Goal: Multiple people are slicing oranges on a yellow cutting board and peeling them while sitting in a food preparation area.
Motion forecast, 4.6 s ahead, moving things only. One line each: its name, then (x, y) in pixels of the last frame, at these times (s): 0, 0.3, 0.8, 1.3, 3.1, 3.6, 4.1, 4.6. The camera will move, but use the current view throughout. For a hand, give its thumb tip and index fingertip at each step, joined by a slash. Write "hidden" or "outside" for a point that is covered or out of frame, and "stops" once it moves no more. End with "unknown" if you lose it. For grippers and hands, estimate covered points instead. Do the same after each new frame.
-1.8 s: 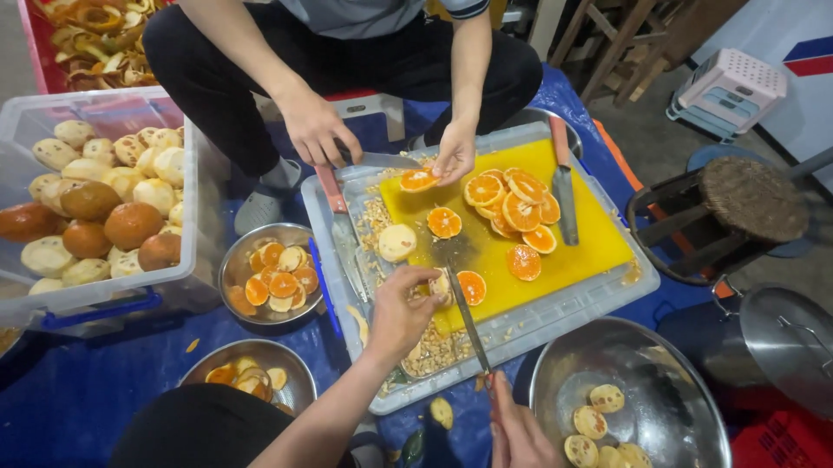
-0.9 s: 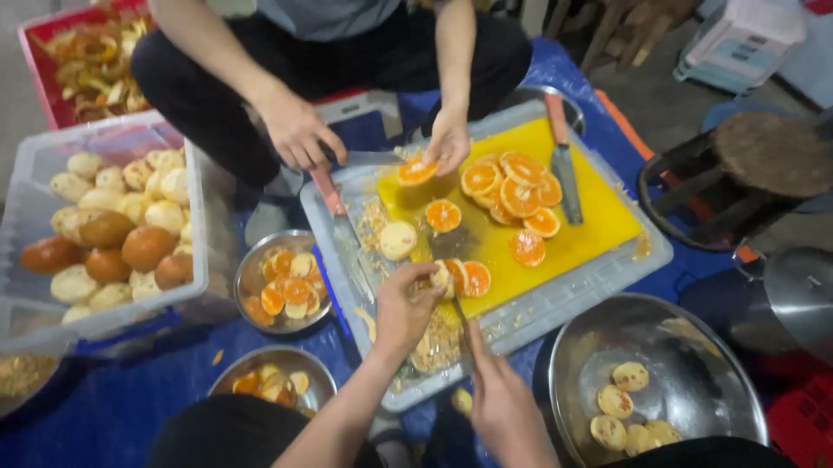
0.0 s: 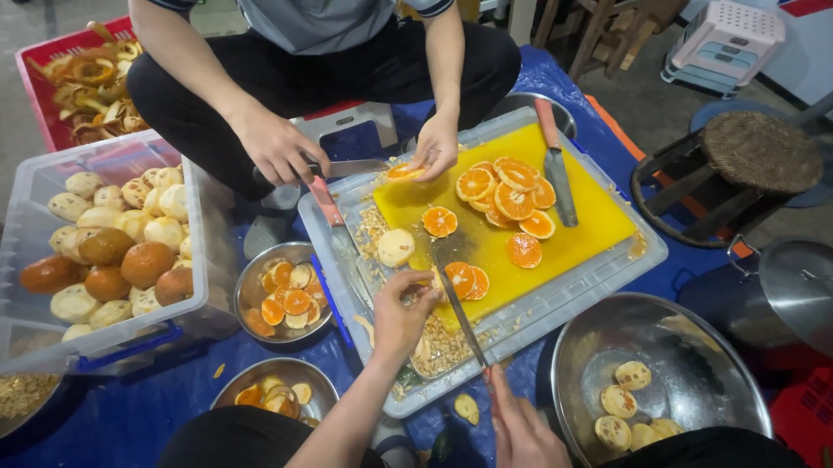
long knife with red handle: (469, 333) (463, 326) (454, 330) (499, 319) hidden hidden (272, 275) (272, 291)
large whole orange: (147, 263) (147, 263) (147, 263) (147, 263) (147, 263) (121, 249) outside outside
left hand: (440, 290)/(435, 277) (441, 292)/(436, 277) (439, 292)/(436, 279) (457, 302)/(441, 271) (165, 267)/(135, 257) (163, 255)/(119, 249) outside outside/(17, 408)
right hand: (497, 421)/(497, 363) (476, 387)/(478, 334) (475, 401)/(469, 341) (524, 394)/(528, 340) unknown

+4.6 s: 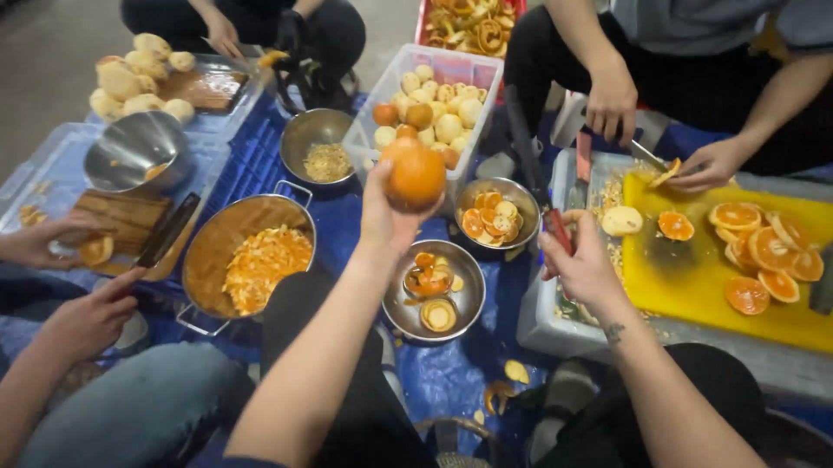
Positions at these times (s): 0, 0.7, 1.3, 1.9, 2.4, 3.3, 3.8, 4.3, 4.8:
long knife with red handle: (538, 189) (482, 232) (439, 303) (418, 310) (416, 308) (428, 308) (424, 302) (420, 295) (417, 289)
large whole orange: (413, 174) (390, 240) (413, 304) (403, 292) (406, 298) (399, 305) (406, 321) (384, 286) (404, 295)
left hand: (390, 157)/(404, 158) (377, 210)/(391, 229) (397, 277)/(420, 273) (382, 275)/(408, 270) (378, 278)/(409, 270) (381, 269)/(418, 269) (396, 274)/(425, 280) (422, 301)/(380, 252) (434, 317)/(393, 267)
right hand: (541, 240)/(557, 223) (485, 275)/(491, 258) (457, 339)/(463, 299) (435, 346)/(448, 301) (435, 347)/(445, 300) (452, 336)/(452, 292) (445, 309)/(435, 280) (466, 305)/(459, 278) (443, 332)/(452, 280)

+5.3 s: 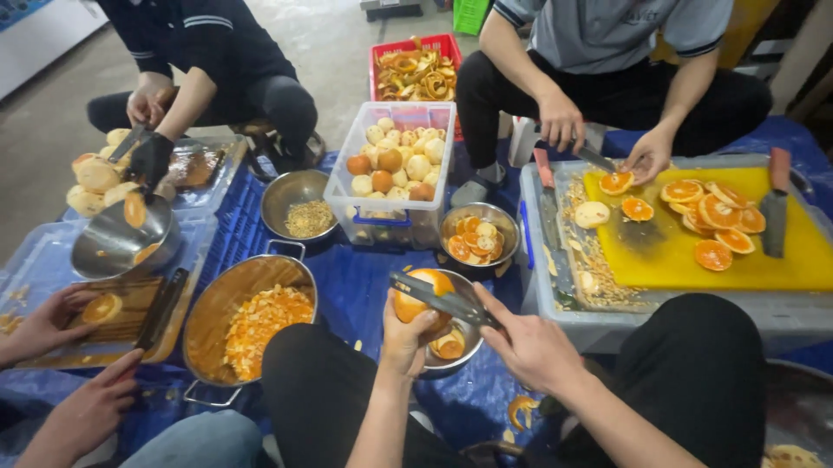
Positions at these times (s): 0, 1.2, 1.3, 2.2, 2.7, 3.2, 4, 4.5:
long knife with red handle: (453, 303) (444, 296) (448, 296) (447, 294) (453, 291) (445, 284) (447, 291) (437, 288)
large whole orange: (423, 299) (439, 312) (435, 312) (425, 292) (444, 304) (442, 299) (434, 309) (428, 296)
left hand: (438, 313)/(415, 279) (448, 342)/(435, 282) (445, 347)/(440, 286) (448, 313)/(410, 270) (445, 334)/(429, 278) (466, 327)/(433, 281) (449, 341)/(437, 278) (461, 315)/(421, 273)
right hand: (478, 323)/(470, 278) (489, 316)/(471, 274) (497, 318)/(476, 278) (488, 322)/(473, 279) (501, 321)/(482, 276) (480, 314)/(461, 277) (492, 317)/(475, 274) (478, 322)/(461, 282)

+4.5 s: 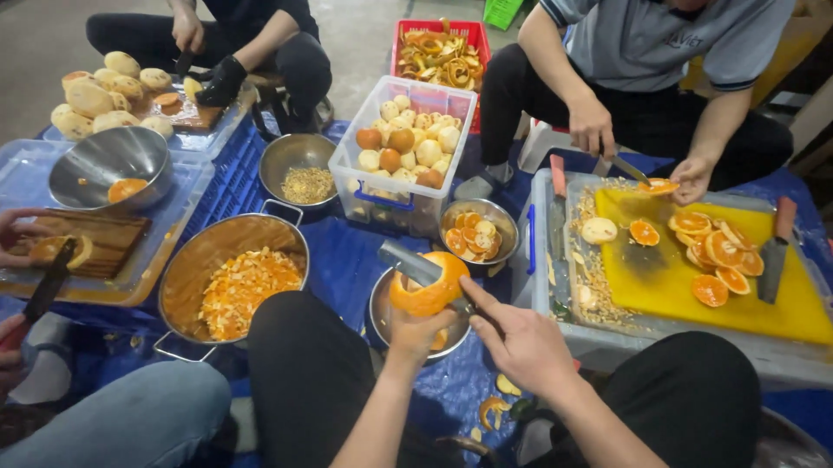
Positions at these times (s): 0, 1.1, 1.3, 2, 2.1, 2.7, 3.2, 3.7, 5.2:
long knife with red handle: (440, 278) (473, 259) (463, 245) (470, 234) (477, 206) (501, 37) (501, 59) (508, 43) (480, 235)
large whole orange: (428, 285) (459, 279) (450, 264) (459, 209) (462, 184) outside outside outside (444, 249)
left hand: (460, 309)/(424, 261) (473, 329)/(436, 244) (437, 257)/(421, 228) (446, 194)/(443, 194) (454, 168)/(449, 173) outside outside outside (433, 238)/(443, 211)
right hand: (477, 319)/(465, 276) (515, 293)/(492, 256) (502, 277)/(488, 236) (508, 252)/(492, 222) (516, 220)/(496, 193) (563, 26)/(526, 41) (569, 46)/(528, 56) (571, 22)/(518, 47) (516, 267)/(501, 220)

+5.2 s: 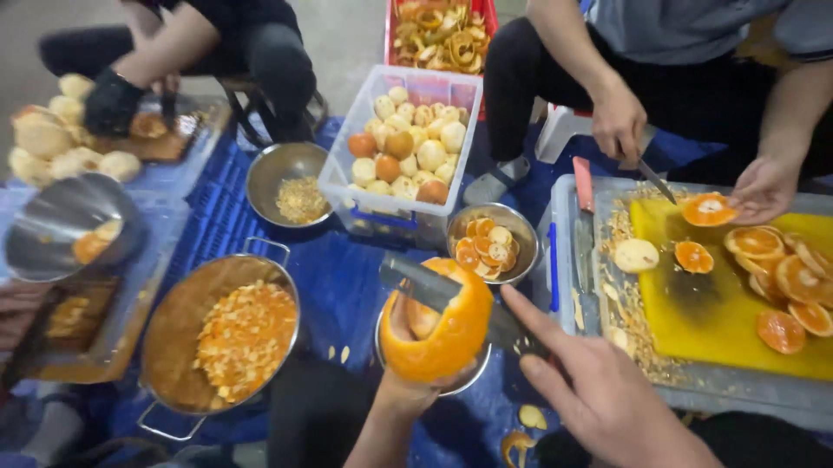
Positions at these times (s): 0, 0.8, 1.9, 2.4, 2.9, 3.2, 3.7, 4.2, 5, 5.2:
long knife with red handle: (475, 309) (444, 319) (426, 333) (430, 361) (438, 370) (441, 371) (428, 369) (462, 375) (445, 371) (457, 381)
large whole orange: (433, 321) (419, 350) (406, 355) (409, 370) (404, 373) (412, 376) (411, 369) (413, 356) (423, 366) (414, 362)
left hand: (418, 313)/(431, 266) (406, 325)/(419, 287) (421, 358)/(404, 308) (472, 399)/(429, 326) (456, 401)/(407, 318) (459, 415)/(414, 326) (469, 400)/(426, 321) (455, 400)/(413, 317) (454, 387)/(431, 330) (447, 393)/(422, 316)
right hand: (522, 358)/(502, 285) (487, 364)/(457, 297) (481, 389)/(456, 338) (465, 413)/(447, 353) (480, 423)/(465, 348) (492, 420)/(469, 352) (475, 421)/(453, 360) (493, 426)/(478, 355) (478, 427)/(464, 363) (488, 436)/(476, 364)

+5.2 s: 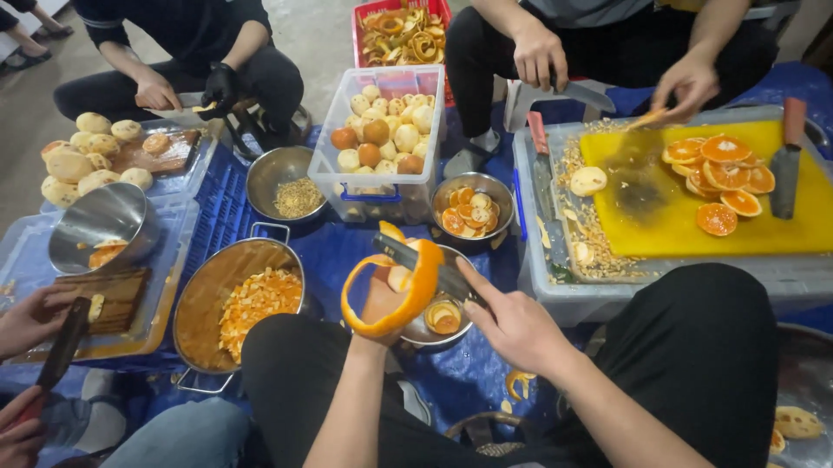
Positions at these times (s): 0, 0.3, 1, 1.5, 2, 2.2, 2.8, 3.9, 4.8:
long knife with red handle: (440, 273) (441, 272) (427, 268) (456, 272) (449, 257) (460, 253) (480, 208) (422, 254) (453, 236)
large whole orange: (407, 273) (413, 281) (419, 287) (416, 288) (430, 273) (429, 262) (441, 215) (397, 258) (375, 257)
left hand: (435, 288)/(411, 240) (441, 303)/(416, 244) (453, 292)/(432, 258) (448, 313)/(424, 253) (439, 298)/(418, 239) (416, 267)/(400, 229) (382, 233)/(378, 223) (413, 280)/(397, 223) (388, 270)/(356, 238)
right hand: (469, 308)/(455, 262) (472, 307)/(456, 261) (463, 304)/(448, 259) (487, 304)/(473, 256) (476, 268)/(457, 250) (479, 256)/(460, 239) (481, 223)/(465, 215) (452, 274)/(431, 234) (470, 261)/(466, 230)

